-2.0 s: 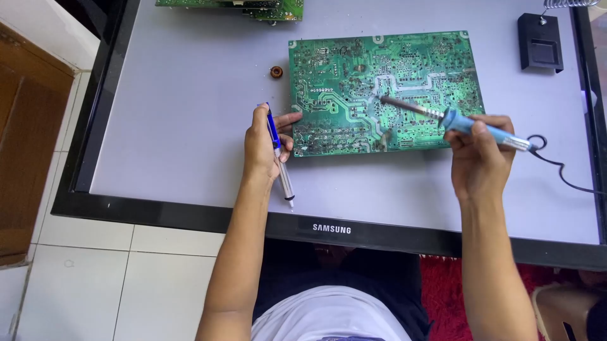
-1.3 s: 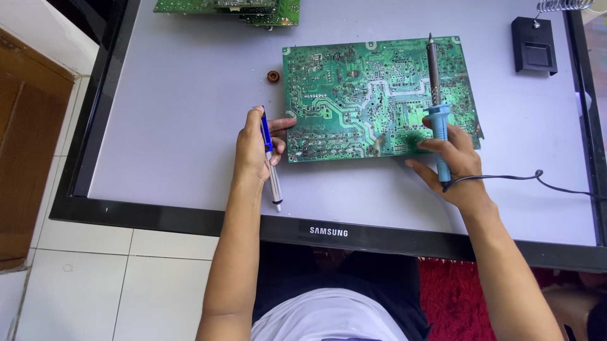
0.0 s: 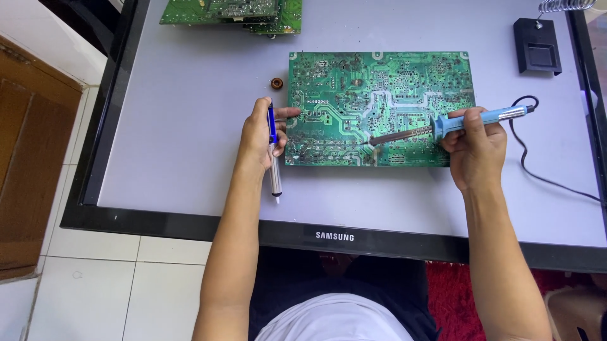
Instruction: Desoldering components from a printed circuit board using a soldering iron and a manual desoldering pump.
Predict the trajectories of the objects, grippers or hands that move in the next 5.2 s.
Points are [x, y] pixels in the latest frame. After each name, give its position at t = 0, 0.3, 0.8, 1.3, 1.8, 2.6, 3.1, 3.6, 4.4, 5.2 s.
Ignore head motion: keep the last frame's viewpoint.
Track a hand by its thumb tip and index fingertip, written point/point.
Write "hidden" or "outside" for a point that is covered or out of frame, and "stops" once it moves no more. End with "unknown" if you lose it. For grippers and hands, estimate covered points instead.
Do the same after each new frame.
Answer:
light blue soldering iron: [446, 126] [435, 126] [438, 130] [435, 131] [434, 130] [429, 116] [442, 150] [436, 161] [420, 139] [393, 130]
right hand: [470, 108]/[455, 120] [460, 109]/[446, 119] [460, 115]/[453, 126] [455, 117]/[450, 124] [454, 111]/[456, 124] [451, 90]/[451, 105] [473, 147]/[466, 150] [459, 164]/[454, 162] [440, 139]/[430, 133] [378, 142]/[385, 149]

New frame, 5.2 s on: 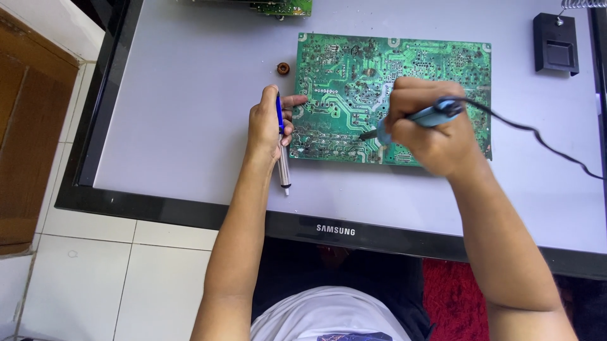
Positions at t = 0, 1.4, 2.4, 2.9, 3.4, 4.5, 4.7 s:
light blue soldering iron: [408, 122] [432, 118] [453, 109] [459, 110] [470, 109] stops
blue and silver desoldering pump: [282, 143] [333, 106] [339, 107] [347, 108] [356, 110] [349, 107] [351, 106]
left hand: [275, 88]/[302, 98] [314, 70]/[341, 100] [322, 79]/[342, 102] [374, 105]/[362, 97] [384, 111]/[370, 89] [352, 82]/[359, 120] [364, 95]/[379, 108]
right hand: [391, 134]/[397, 142] [451, 112]/[448, 112] [479, 106]/[477, 104] [487, 104]/[485, 104] [499, 102]/[503, 107] stops

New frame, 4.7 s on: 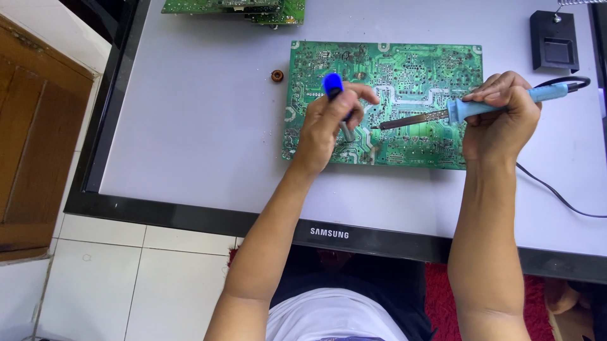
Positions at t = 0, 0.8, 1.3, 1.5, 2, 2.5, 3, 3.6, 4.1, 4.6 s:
light blue soldering iron: [463, 110] [465, 108] [438, 111] [427, 111] [429, 102] [440, 125] [442, 135] stops
blue and silver desoldering pump: [340, 109] [341, 105] [251, 98] [227, 100] [234, 103] [272, 102] [274, 103] stops
left hand: [351, 98]/[368, 111] [361, 107]/[365, 92] [262, 81]/[254, 68] [232, 77]/[222, 71] [217, 88]/[220, 83] [264, 81]/[268, 83] [270, 82]/[272, 82] stops
right hand: [491, 103]/[492, 104] [495, 101]/[494, 101] [463, 102]/[460, 101] [449, 102]/[444, 100] [440, 89]/[453, 89] [445, 111]/[470, 120] [452, 128]/[449, 126] [443, 149]/[447, 134] [444, 141]/[451, 134] [444, 140]/[453, 133]

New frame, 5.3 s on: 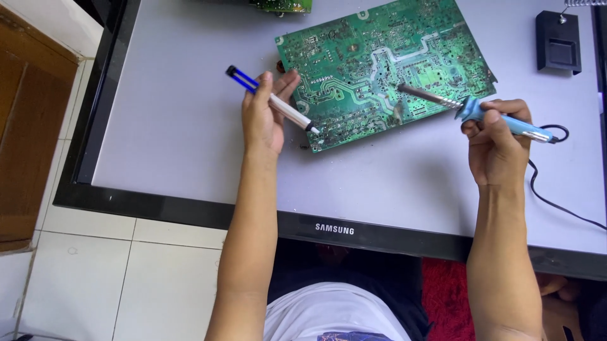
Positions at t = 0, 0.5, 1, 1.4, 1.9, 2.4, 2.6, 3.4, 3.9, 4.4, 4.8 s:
light blue soldering iron: [473, 111] [472, 77] [453, 88] [439, 128] [446, 148] [456, 136] [455, 143] [442, 145] [440, 150] stops
blue and silver desoldering pump: [271, 99] [278, 106] [279, 105] [269, 111] stops
large green circuit board: [382, 73] [380, 71] [381, 74] [381, 101] [384, 110] stops
left hand: [271, 75]/[269, 77] [300, 86]/[291, 81] [300, 90]/[290, 81] [293, 100]/[283, 89] [293, 100]/[284, 88] [293, 93]/[287, 90] stops
right hand: [490, 112]/[492, 112] [455, 108]/[445, 103] [439, 108]/[442, 114] [427, 145]/[429, 155] [429, 190]/[428, 165] [484, 138]/[464, 135] [488, 127]/[462, 135] [472, 129]/[446, 136] [451, 151]/[452, 144] [454, 150]/[455, 150] [455, 145]/[456, 153]

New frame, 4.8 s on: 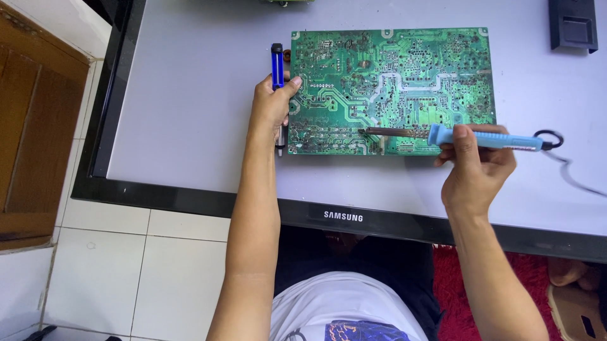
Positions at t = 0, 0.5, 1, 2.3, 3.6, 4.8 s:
light blue soldering iron: [445, 135] [445, 106] [443, 136] [432, 141] [430, 75] [424, 68]
right hand: [463, 126]/[465, 134] [465, 82]/[456, 102] [466, 124]/[459, 131] [448, 130]/[452, 139] [440, 45]/[448, 62] [433, 43]/[447, 33]

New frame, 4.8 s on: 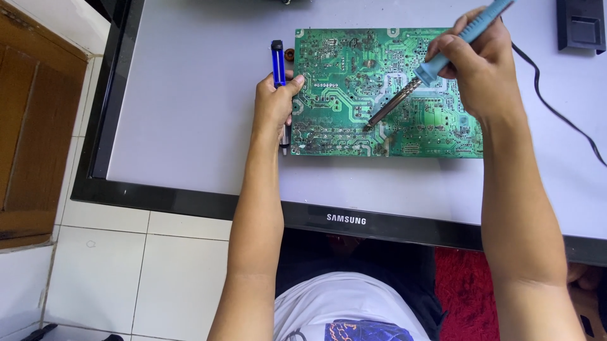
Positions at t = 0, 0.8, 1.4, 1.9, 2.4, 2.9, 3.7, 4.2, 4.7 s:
light blue soldering iron: [432, 68] [384, 88] [407, 69] [393, 74] [389, 76] [381, 79] [400, 89] [446, 89] [449, 96]
right hand: [443, 42]/[457, 33] [369, 99]/[374, 100] [403, 41]/[423, 35] [385, 52]/[402, 44] [379, 57]/[395, 50] [363, 84]/[379, 73] [383, 81]/[396, 80] [459, 71]/[476, 67] [470, 73]/[484, 75]

